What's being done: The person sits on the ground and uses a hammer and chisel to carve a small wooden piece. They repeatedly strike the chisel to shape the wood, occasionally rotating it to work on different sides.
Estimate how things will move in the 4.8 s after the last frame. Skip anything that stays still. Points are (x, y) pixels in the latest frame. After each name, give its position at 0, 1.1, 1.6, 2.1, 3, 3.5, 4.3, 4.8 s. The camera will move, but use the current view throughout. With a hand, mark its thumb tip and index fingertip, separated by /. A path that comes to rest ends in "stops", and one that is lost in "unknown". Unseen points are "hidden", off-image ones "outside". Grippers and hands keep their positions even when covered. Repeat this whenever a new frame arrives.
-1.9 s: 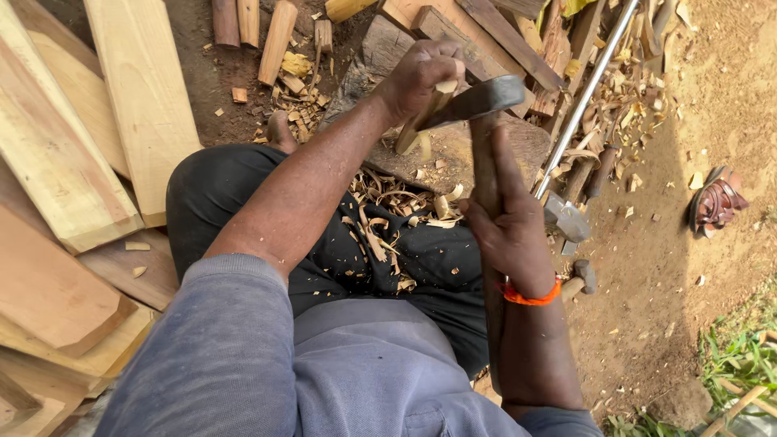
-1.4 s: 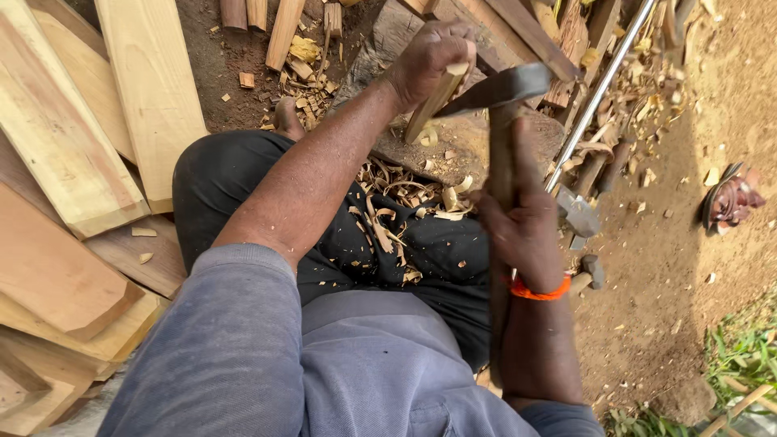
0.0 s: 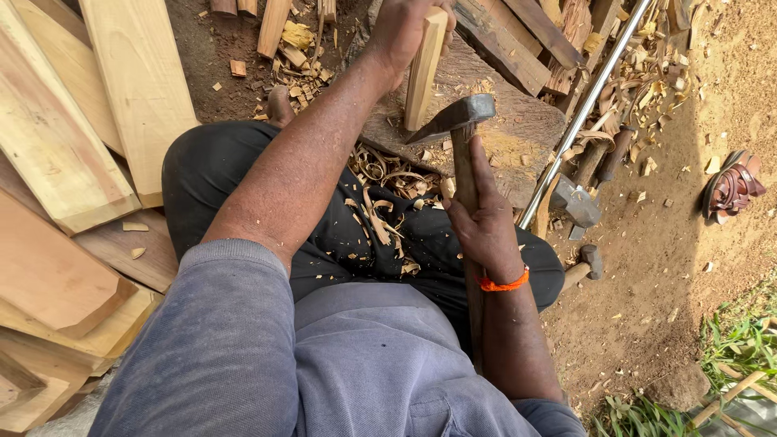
adze with long wooden handle: (466, 192) (589, 157) (529, 163) (517, 170) (504, 180) (448, 204) (436, 226) (428, 227)
small faceted wooden peg: (424, 70) (422, 100) (422, 98) (420, 97) (411, 93) (413, 103) (396, 97) (395, 97)
left hand: outside/(448, 23) (470, 48)/(456, 69) (471, 45)/(455, 67) (467, 42)/(454, 62) (451, 35)/(445, 53) (455, 40)/(441, 67) (435, 30)/(415, 63) (434, 22)/(412, 57)
right hand: (445, 201)/(473, 137) (535, 198)/(638, 121) (497, 193)/(568, 103) (503, 201)/(578, 121) (469, 206)/(515, 131) (467, 188)/(460, 146) (483, 284)/(467, 260) (432, 314)/(445, 262)

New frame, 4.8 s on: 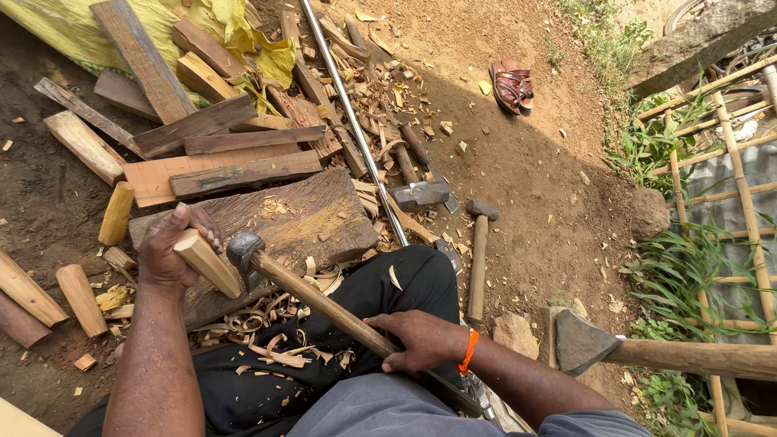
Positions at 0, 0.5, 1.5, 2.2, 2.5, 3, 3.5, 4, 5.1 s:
adze with long wooden handle: (334, 312) (337, 276) (321, 274) (319, 267) stops
small faceted wooden peg: (209, 265) (214, 229) (204, 236) (210, 221) (204, 229) (207, 233) (214, 207) (200, 222) (216, 223)
left hand: (184, 205)/(196, 232) (165, 178)/(197, 191) (130, 188)/(169, 202) (140, 180)/(186, 187) (141, 183)/(190, 188) (140, 183)/(194, 193) (178, 176)/(183, 172) (190, 181)/(170, 178) (169, 178)/(195, 175)
right hand: (390, 373)/(371, 322) (368, 334)/(358, 298) (310, 288)/(284, 229) (311, 280)/(278, 238) (309, 280)/(281, 233) (315, 291)/(290, 235) stops

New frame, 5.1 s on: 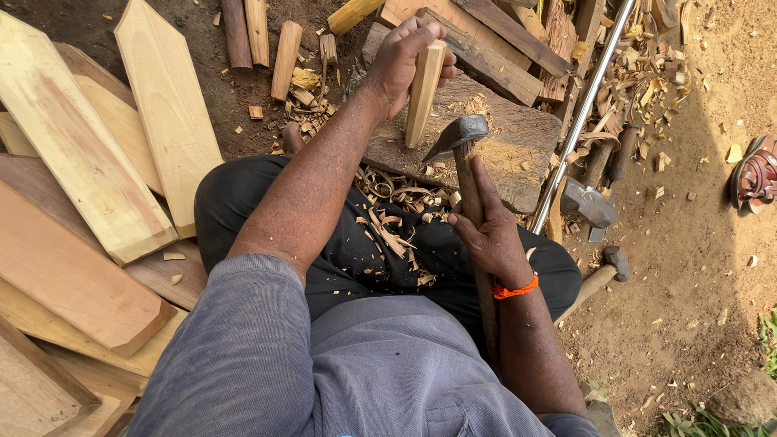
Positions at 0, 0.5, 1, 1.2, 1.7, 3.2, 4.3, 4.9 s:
adze with long wooden handle: (471, 204) (470, 200) (514, 173) (546, 173) (540, 176) (462, 191) (475, 194) (511, 167)
small faceted wooden peg: (424, 95) (425, 101) (428, 120) (429, 115) (429, 116) (422, 104) (427, 106) (428, 107)
left hand: (431, 23)/(440, 36) (439, 51)/(444, 62) (458, 75)/(455, 80) (455, 77)/(454, 82) (452, 73)/(452, 78) (438, 58)/(442, 63) (451, 54)/(451, 59) (449, 58)/(451, 63)
right hand: (451, 218)/(479, 157) (451, 217)/(475, 149) (481, 200)/(536, 116) (505, 203)/(578, 118) (498, 199)/(574, 120) (445, 204)/(466, 133) (460, 211)/(479, 145) (481, 188)/(531, 98)

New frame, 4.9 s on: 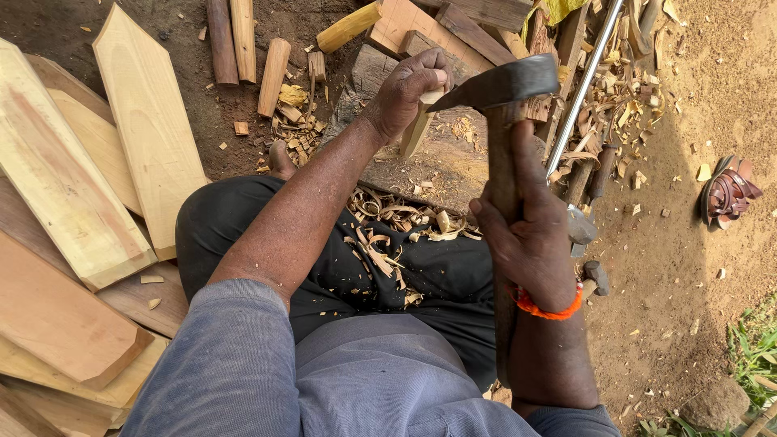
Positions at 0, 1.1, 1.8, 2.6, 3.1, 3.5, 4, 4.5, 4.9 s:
adze with long wooden handle: (503, 188) (497, 194) (466, 201) (454, 201) (461, 212) (534, 191) (502, 183) (465, 191) (480, 188)
small faceted wooden peg: (419, 125) (415, 123) (416, 111) (408, 109) (408, 114) (413, 121) (411, 122) (408, 116) (409, 115)
left hand: (441, 79)/(442, 83) (433, 74)/(437, 77) (423, 61)/(430, 63) (415, 58)/(424, 70) (419, 50)/(427, 78) (433, 73)/(432, 87) (431, 73)/(434, 86) (431, 70)/(428, 83) (424, 62)/(424, 77)
right hand: (473, 207)/(522, 123) (477, 214)/(518, 146) (446, 214)/(471, 145) (441, 218)/(461, 151) (447, 232)/(465, 170) (497, 221)/(568, 150) (473, 214)/(525, 133) (460, 215)/(501, 139) (463, 218)/(493, 146)

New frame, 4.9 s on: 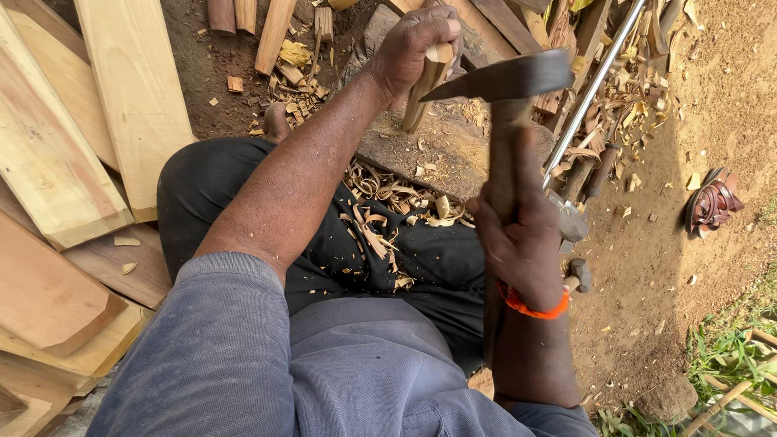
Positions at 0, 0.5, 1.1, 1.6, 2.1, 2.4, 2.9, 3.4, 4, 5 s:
adze with long wooden handle: (501, 176) (481, 180) (458, 196) (470, 200) (462, 187) (466, 197) (494, 192) (541, 174) (582, 168) (513, 177)
left hand: (450, 29)/(447, 47) (443, 21)/(445, 43) (433, 2)/(440, 29) (439, 11)/outside (451, 27)/(445, 36) outside/(449, 27) (455, 37)/(455, 58) (456, 48)/(451, 62) (454, 44)/(454, 61) (442, 35)/(445, 50)
right hand: (477, 206)/(523, 133) (460, 204)/(496, 132) (440, 206)/(468, 136) (451, 205)/(483, 143) (449, 210)/(475, 144) (445, 212)/(482, 149) (470, 212)/(512, 136) (497, 204)/(579, 120) (523, 207)/(617, 136) (471, 203)/(520, 132)

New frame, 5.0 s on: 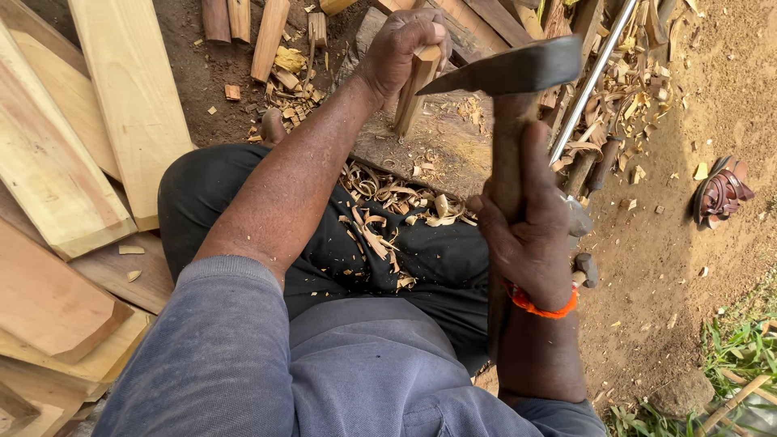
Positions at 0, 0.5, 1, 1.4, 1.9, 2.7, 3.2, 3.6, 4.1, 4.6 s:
adze with long wooden handle: (507, 172) (473, 183) (458, 187) (457, 185) (456, 182) (462, 188) (472, 197) (456, 206) (462, 196) (562, 179)
small faceted wooden peg: (415, 92) (412, 85) (417, 91) (425, 69) (420, 72) (422, 80) (426, 87) (397, 85) (414, 83) (418, 97)
left hand: (432, 38)/(436, 52) (430, 27)/(435, 47) (440, 38)/(433, 45) outside/(452, 7) outside/(449, 31) outside/(450, 34) (448, 5)/(447, 39) (404, 7)/(404, 38) (428, 8)/(431, 43) (444, 47)/(440, 63)
right hand: (468, 200)/(511, 128) (451, 206)/(483, 133) (440, 207)/(468, 138) (439, 198)/(469, 136) (434, 198)/(469, 138) (434, 199)/(472, 141) (439, 201)/(479, 139) (429, 211)/(450, 144) (435, 206)/(466, 138) (511, 204)/(600, 126)

